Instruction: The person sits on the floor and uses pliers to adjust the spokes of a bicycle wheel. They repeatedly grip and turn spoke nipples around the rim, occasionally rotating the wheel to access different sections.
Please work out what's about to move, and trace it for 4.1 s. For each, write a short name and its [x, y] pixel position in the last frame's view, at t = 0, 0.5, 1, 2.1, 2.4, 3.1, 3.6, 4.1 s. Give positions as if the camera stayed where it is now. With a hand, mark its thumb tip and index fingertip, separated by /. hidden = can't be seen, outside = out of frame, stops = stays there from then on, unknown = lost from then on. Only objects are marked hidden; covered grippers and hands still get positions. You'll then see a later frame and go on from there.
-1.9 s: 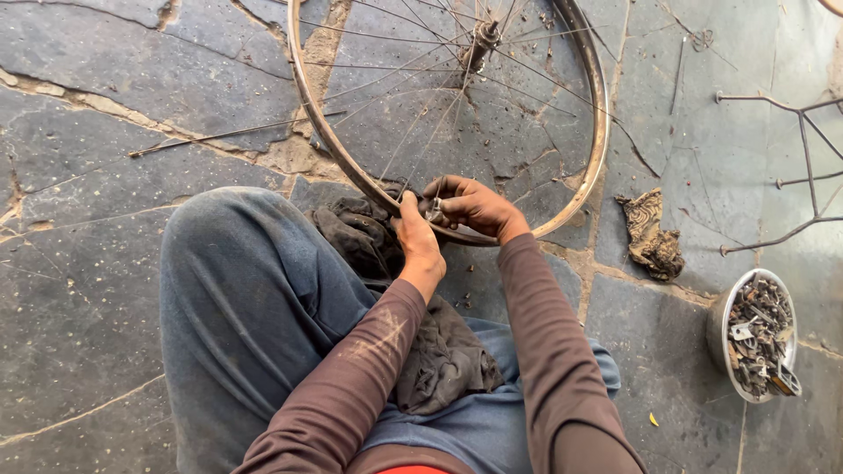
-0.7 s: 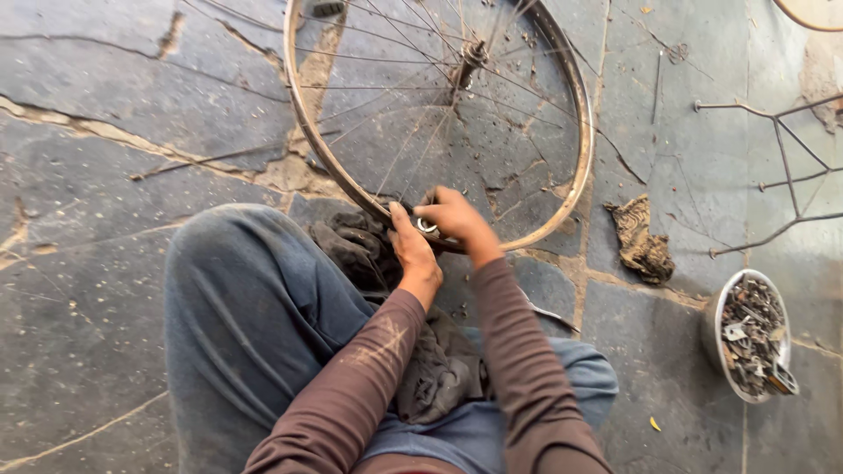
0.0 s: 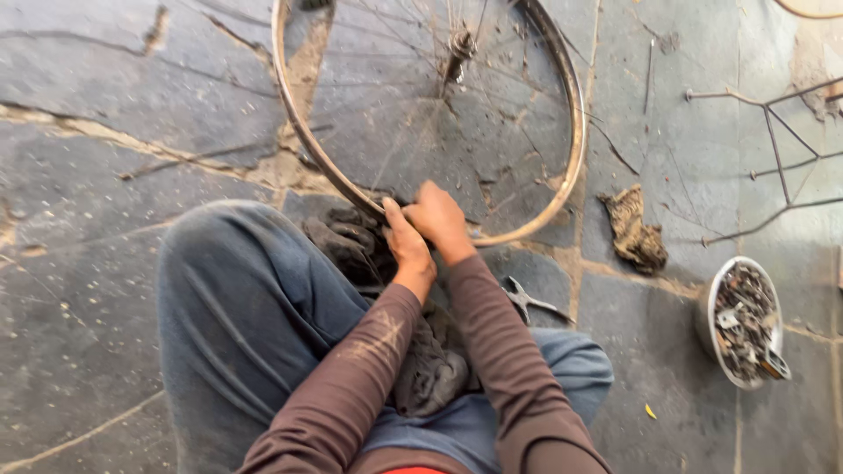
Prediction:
rusty spoked bicycle wheel: [429, 79] [435, 82] [433, 85] [435, 82] [433, 83] [432, 85] [450, 81] [448, 80]
left hand: [386, 202]/[401, 206] [388, 201]/[397, 209] [389, 202]/[399, 209] [392, 202]/[397, 206] [392, 202]/[398, 209] [390, 202]/[398, 209] [418, 205]/[443, 207] [429, 210]/[445, 215]
right hand: [409, 205]/[420, 200] [412, 210]/[428, 198] [429, 212]/[416, 202] [414, 206]/[414, 201] [417, 212]/[418, 204] [405, 204]/[415, 203] [428, 204]/[445, 205] [436, 205]/[449, 201]

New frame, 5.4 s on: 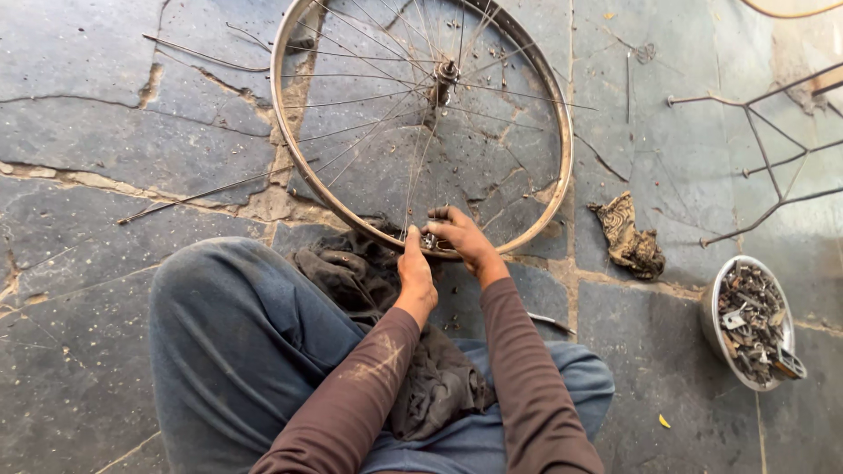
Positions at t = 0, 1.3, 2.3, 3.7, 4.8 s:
small round metal spoke key: [429, 240] [417, 229] [423, 234] [412, 235] [426, 233]
left hand: [409, 228]/[428, 231] [396, 216]/[414, 225] stops
right hand: [432, 224]/[429, 215] [429, 205]/[432, 195] [416, 218]/[424, 202] [409, 220]/[420, 214] [430, 225]/[430, 223]

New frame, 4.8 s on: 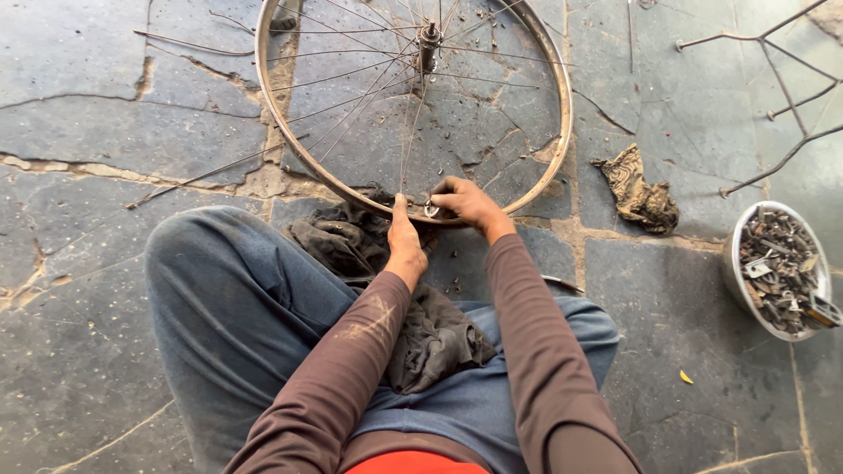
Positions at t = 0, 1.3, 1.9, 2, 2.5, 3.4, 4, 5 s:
small round metal spoke key: [431, 208] [444, 214] [478, 184] [478, 200] hidden hidden hidden hidden
left hand: [398, 194]/[419, 202] [408, 194]/[429, 205] [408, 193]/[429, 201] [409, 194]/[431, 203] [399, 200]/[425, 208] [407, 187]/[446, 206] [420, 188]/[460, 210] [412, 187]/[443, 215]
right hand: [434, 199]/[434, 198] [440, 226]/[450, 214] [479, 181]/[472, 178] [480, 169]/[472, 185] [428, 192]/[440, 195] [439, 200]/[448, 198] [487, 182]/[482, 177] [469, 226]/[472, 236]

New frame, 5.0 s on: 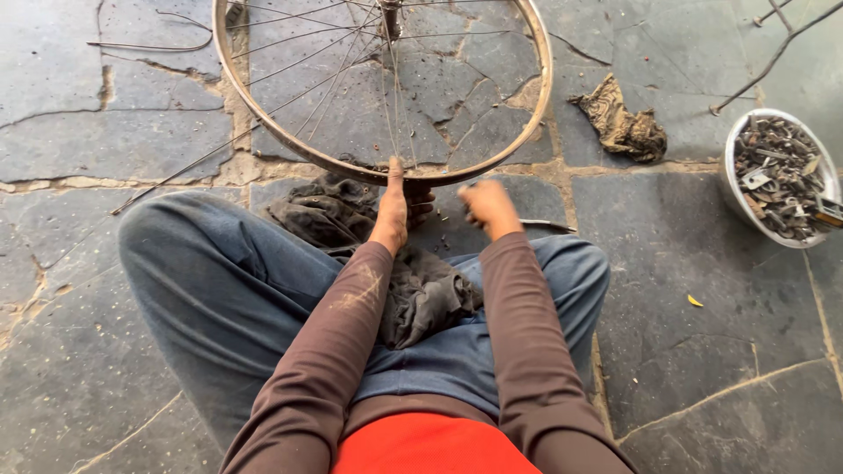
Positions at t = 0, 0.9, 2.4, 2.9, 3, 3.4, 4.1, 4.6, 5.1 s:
rusty spoked bicycle wheel: [383, 37] [387, 39] [386, 52] [386, 53] [386, 53] [385, 48] [385, 55] [389, 56] [392, 57]
small round metal spoke key: hidden hidden hidden hidden hidden [449, 188] [443, 189] [416, 188] [417, 193]
left hand: [393, 158]/[430, 183] [390, 152]/[378, 153] [285, 126]/[258, 126] [413, 158]/[390, 145] [415, 165]/[386, 155] [369, 143]/[376, 138] [411, 138]/[394, 155] [342, 130]/[369, 138] [361, 134]/[382, 141]
right hand: [459, 190]/[464, 200] [454, 184]/[456, 190] [425, 201]/[431, 192] [427, 196]/[430, 191] [431, 190]/[431, 190] [449, 181]/[444, 175] [442, 181]/[438, 176] [416, 176]/[412, 175] [419, 182]/[409, 181]

